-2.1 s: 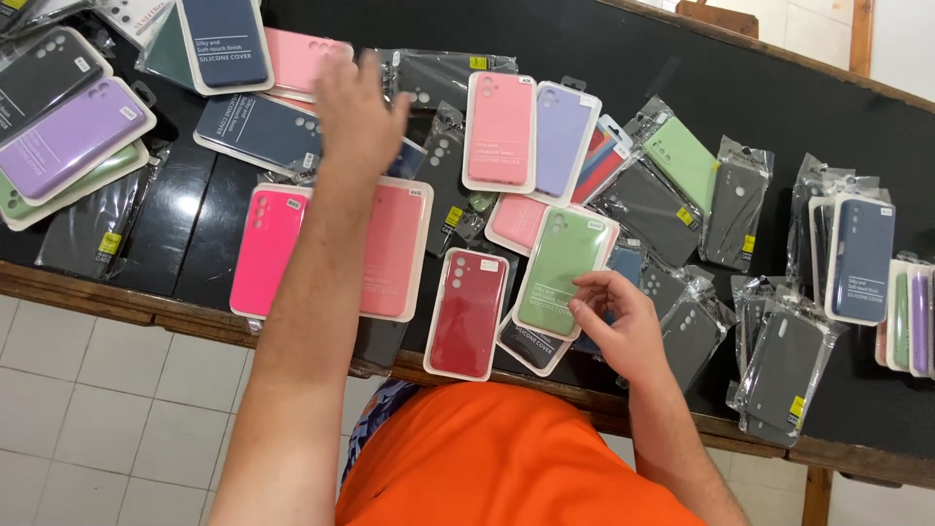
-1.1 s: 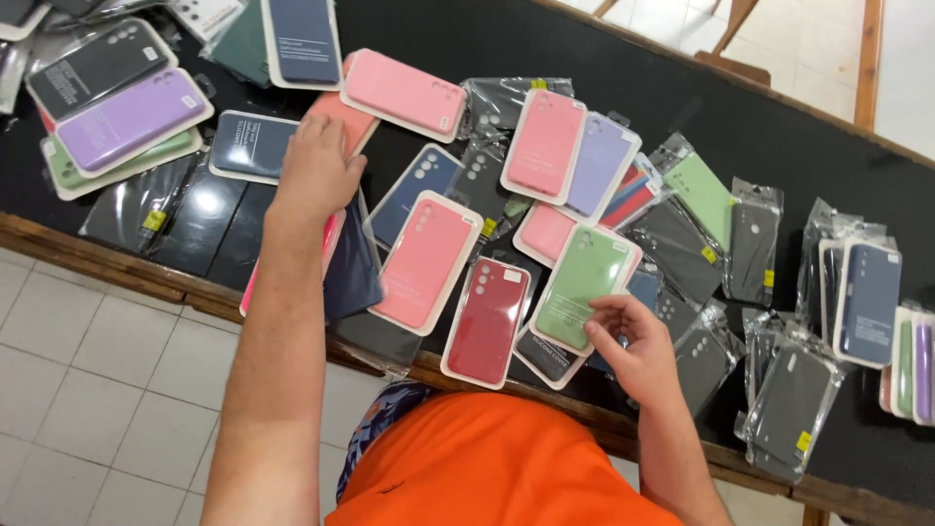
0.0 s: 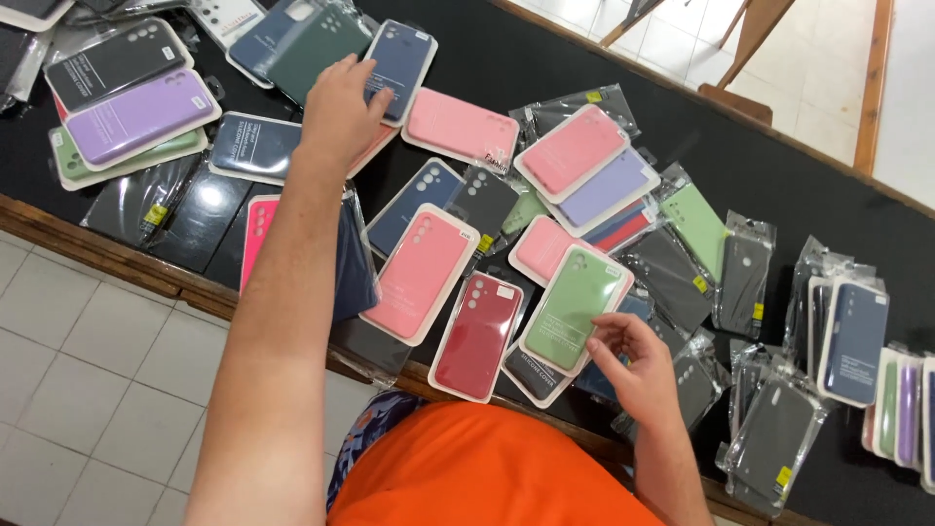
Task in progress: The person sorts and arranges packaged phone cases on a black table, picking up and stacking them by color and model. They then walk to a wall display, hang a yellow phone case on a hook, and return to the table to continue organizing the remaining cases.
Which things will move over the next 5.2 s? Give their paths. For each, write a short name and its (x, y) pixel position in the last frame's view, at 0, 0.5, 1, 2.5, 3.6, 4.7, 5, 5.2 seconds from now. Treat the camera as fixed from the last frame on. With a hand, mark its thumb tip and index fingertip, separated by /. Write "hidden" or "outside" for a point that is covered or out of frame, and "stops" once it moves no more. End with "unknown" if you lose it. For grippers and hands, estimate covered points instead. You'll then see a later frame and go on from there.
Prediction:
navy silicone cover in white packaging: (260, 148) (292, 156) (253, 141) (263, 143) (263, 143) (263, 143) (263, 143) hidden
navy iPhone case with square camera cutout: (272, 38) (272, 38) (272, 38) (139, 163) (168, 277) (230, 266) (385, 382) (485, 467)
clear Fashion case with white insert: (228, 18) (228, 18) (228, 18) (247, 28) (186, 201) (259, 287) (421, 430) outside
left hand: (387, 90)/(372, 62) (299, 134)/(294, 101) (218, 180)/(236, 152) (97, 127)/(111, 104) (128, 191)/(139, 165) (228, 272)/(241, 236) (396, 431)/(418, 364) outside/(528, 471)
right hand: (592, 340)/(593, 325) (512, 319)/(519, 293) (268, 185)/(281, 132) (276, 71)/(283, 26) (158, 241)/(214, 194) (250, 326)/(270, 314) (411, 470)/(425, 452) outside

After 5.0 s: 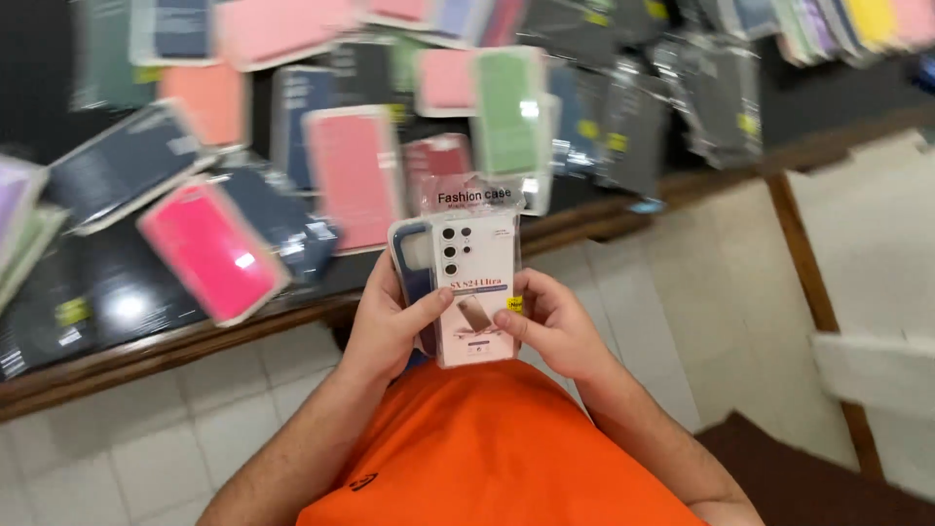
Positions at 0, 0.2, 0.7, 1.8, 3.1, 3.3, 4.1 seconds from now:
navy iPhone case with square camera cutout: (416, 281) (565, 283) (704, 247) (803, 107) outside outside outside
clear Fashion case with white insert: (473, 283) (618, 298) (728, 280) outside outside outside hidden
left hand: (456, 293)/(430, 239) (595, 305)/(574, 251) (710, 275)/(704, 233) (773, 102)/(752, 89) (911, 64)/(900, 52) outside outside
right hand: (489, 315)/(489, 299) (623, 333)/(623, 315) (744, 318)/(737, 303) outside outside outside outside

